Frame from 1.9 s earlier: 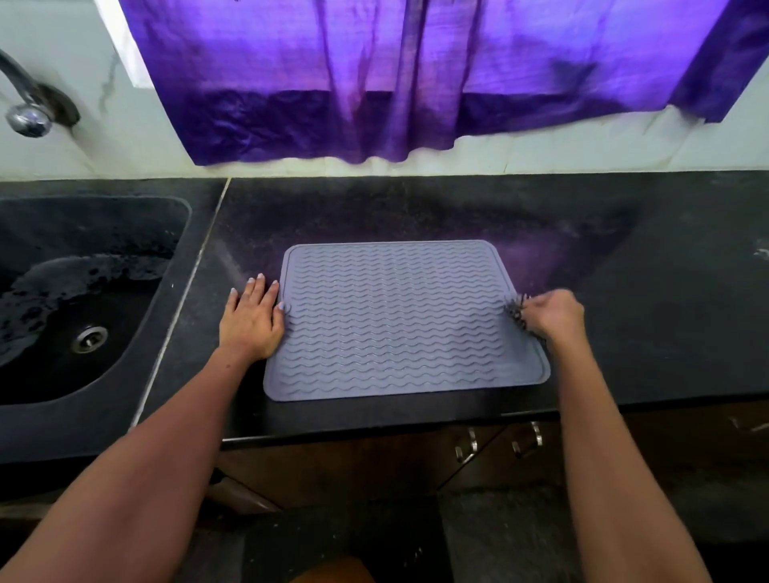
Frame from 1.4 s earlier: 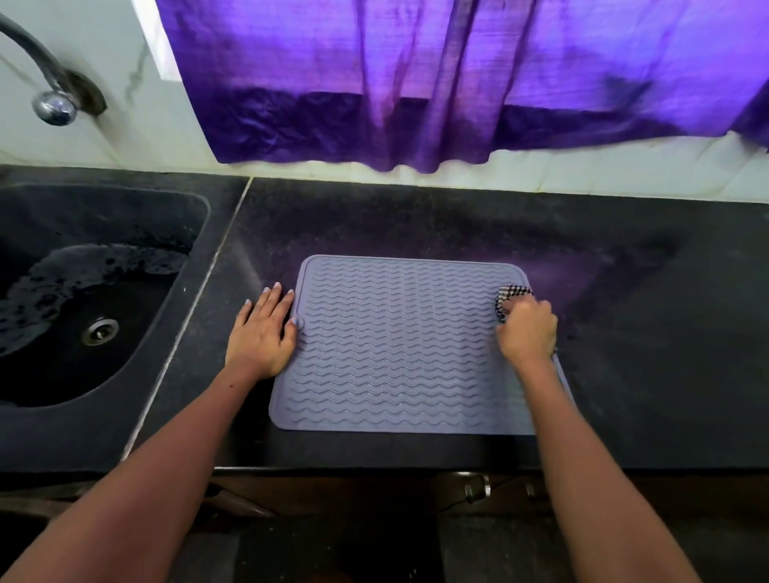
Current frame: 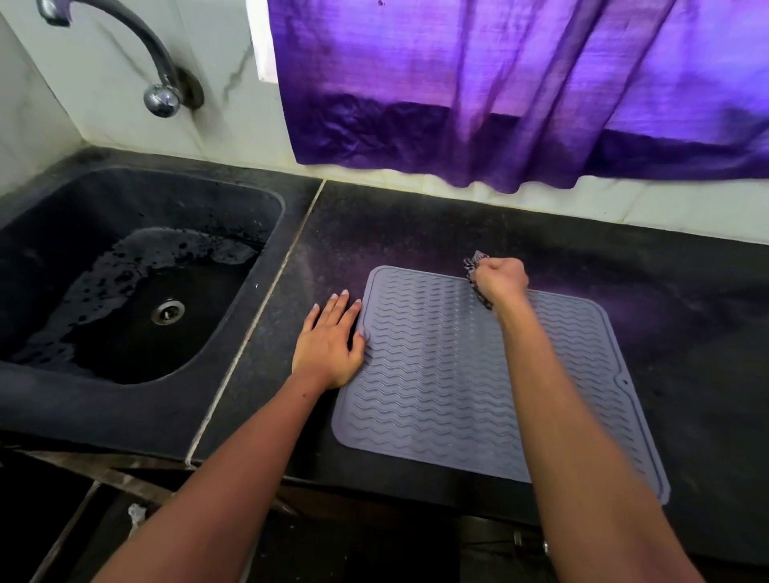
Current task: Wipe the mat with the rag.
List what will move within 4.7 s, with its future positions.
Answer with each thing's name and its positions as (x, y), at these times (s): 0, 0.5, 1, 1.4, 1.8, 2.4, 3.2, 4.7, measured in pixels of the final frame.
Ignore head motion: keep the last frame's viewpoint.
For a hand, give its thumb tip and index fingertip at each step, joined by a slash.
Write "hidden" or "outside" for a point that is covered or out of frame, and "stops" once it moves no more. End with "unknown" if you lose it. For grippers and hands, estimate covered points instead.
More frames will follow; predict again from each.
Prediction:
black and white checkered rag: (476, 274) (419, 281) (390, 289) (385, 299) (379, 312) (426, 314) (556, 321) (624, 406)
right hand: (478, 271)/(479, 264) (418, 303)/(413, 278) (380, 327)/(385, 287) (382, 321)/(380, 292) (384, 333)/(380, 308) (429, 342)/(425, 310) (558, 339)/(563, 318) (593, 448)/(617, 401)

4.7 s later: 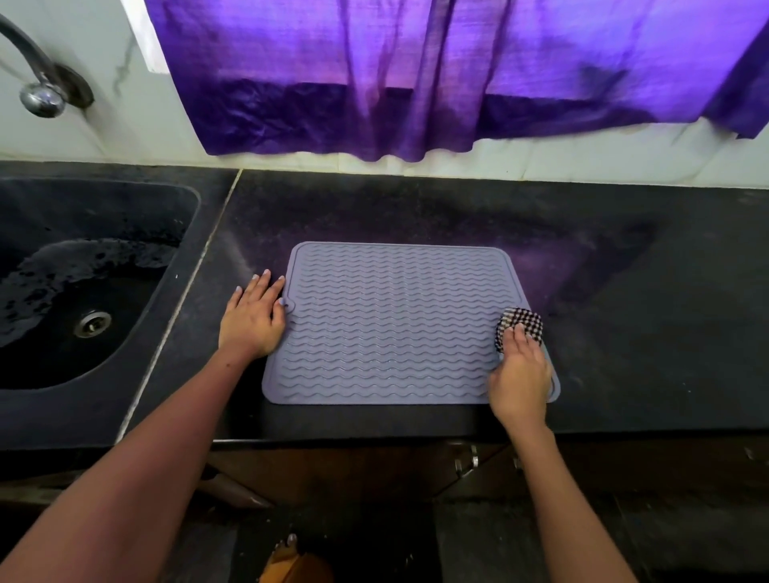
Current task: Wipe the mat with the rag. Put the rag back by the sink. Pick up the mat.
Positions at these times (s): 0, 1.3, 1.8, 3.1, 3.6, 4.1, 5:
black and white checkered rag: (519, 327) (173, 278) outside outside stops
gray silicone drying mat: (406, 321) (406, 321) (406, 321) (406, 321) (406, 321) (397, 325) (331, 215)
left hand: (280, 302)/(278, 278) (165, 266)/(182, 263) outside outside (160, 212)/(165, 217) (293, 280)/(272, 287) (233, 260)/(228, 265)
right hand: (499, 367)/(513, 324) (179, 278)/(172, 267) (5, 219)/outside outside (251, 197)/(256, 188) (503, 292)/(534, 292) (393, 108)/(392, 99)

